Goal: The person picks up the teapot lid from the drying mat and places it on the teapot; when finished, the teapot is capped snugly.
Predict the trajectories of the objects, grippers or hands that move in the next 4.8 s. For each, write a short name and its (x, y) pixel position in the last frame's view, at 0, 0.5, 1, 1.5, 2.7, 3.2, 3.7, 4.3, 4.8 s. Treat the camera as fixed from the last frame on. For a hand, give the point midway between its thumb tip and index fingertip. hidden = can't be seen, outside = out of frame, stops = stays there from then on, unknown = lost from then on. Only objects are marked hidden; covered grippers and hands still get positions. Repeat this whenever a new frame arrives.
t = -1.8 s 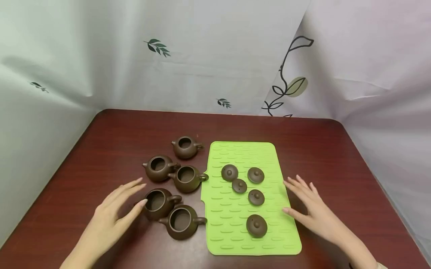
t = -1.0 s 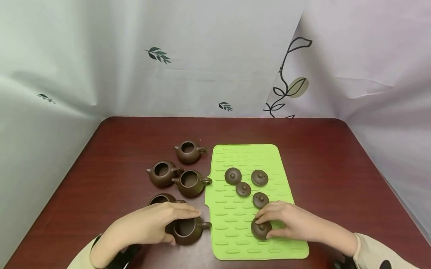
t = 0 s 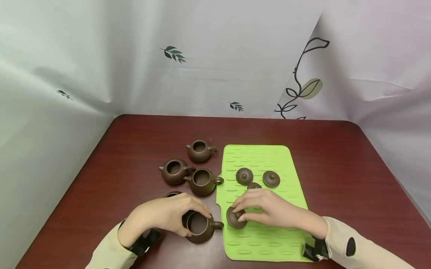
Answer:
large brown clay teapot lid: (236, 217) (209, 223) (197, 223) stops
brown clay teapot lid: (271, 179) (271, 179) (271, 179) (271, 179) (271, 179) (271, 179) (271, 178) (265, 174) (229, 181)
left hand: (196, 230) (194, 230) (193, 233) (191, 223) (170, 206) stops
right hand: (233, 221) (204, 225) (190, 225) (192, 227) (250, 205) (270, 188) (270, 178) (264, 174) (226, 182)

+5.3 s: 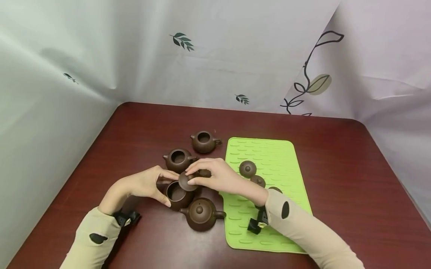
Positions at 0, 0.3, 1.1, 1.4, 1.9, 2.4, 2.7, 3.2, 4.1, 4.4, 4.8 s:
brown clay teapot lid: (188, 181) (177, 189) stops
small brown clay teapot lid: (258, 182) (258, 182) (258, 182) (258, 182) (258, 182) (258, 182) (258, 182) (258, 182) (253, 172) (228, 156) (197, 148)
left hand: (174, 196) (173, 197) (174, 197) (171, 185) (179, 153) (179, 158) stops
right hand: (183, 181) (171, 189) (168, 192) (170, 193) (216, 165) (243, 168) (245, 170) (252, 179) (252, 174) (227, 158) (194, 150)

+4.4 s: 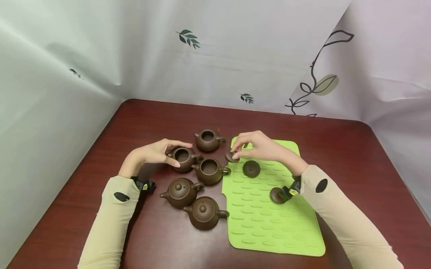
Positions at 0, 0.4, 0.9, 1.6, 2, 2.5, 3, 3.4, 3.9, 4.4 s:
small brown clay teapot lid: (232, 156) (201, 147) (181, 155) (180, 156) (180, 156) hidden hidden hidden hidden hidden
brown clay teapot lid: (278, 195) (278, 195) (278, 195) (278, 195) (278, 195) (278, 195) (278, 195) (279, 196) (275, 191) (253, 166)
left hand: (182, 157) (182, 157) (180, 160) (182, 158) (187, 157) (206, 169) stops
right hand: (231, 158) (198, 149) (175, 154) (180, 160) (198, 170) (250, 184) (279, 196) (279, 198) (275, 193) (252, 164)

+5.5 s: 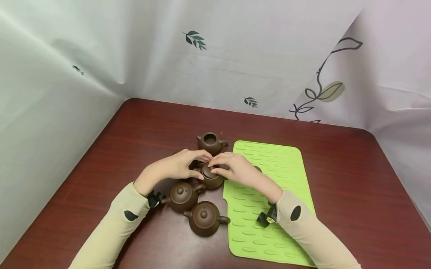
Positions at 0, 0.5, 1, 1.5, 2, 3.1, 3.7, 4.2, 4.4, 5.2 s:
brown clay teapot lid: (211, 171) (210, 172) (211, 172) (211, 173) (211, 172) (211, 172) (211, 171) (212, 172) (212, 171) (211, 139)
left hand: (204, 171) (204, 170) (205, 171) (206, 171) (205, 171) (189, 143) (188, 141) (198, 136) (200, 139) (201, 140)
right hand: (206, 171) (206, 171) (206, 171) (206, 172) (205, 172) (206, 171) (206, 171) (207, 172) (205, 170) (207, 136)

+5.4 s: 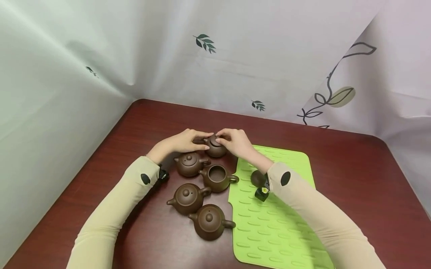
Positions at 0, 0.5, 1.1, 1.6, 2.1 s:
brown clay teapot lid: (259, 179) (259, 179) (261, 179) (261, 178) (250, 173)
left hand: (207, 141) (204, 145) (216, 176) stops
right hand: (212, 137) (224, 144) (257, 182) (260, 181) (248, 175)

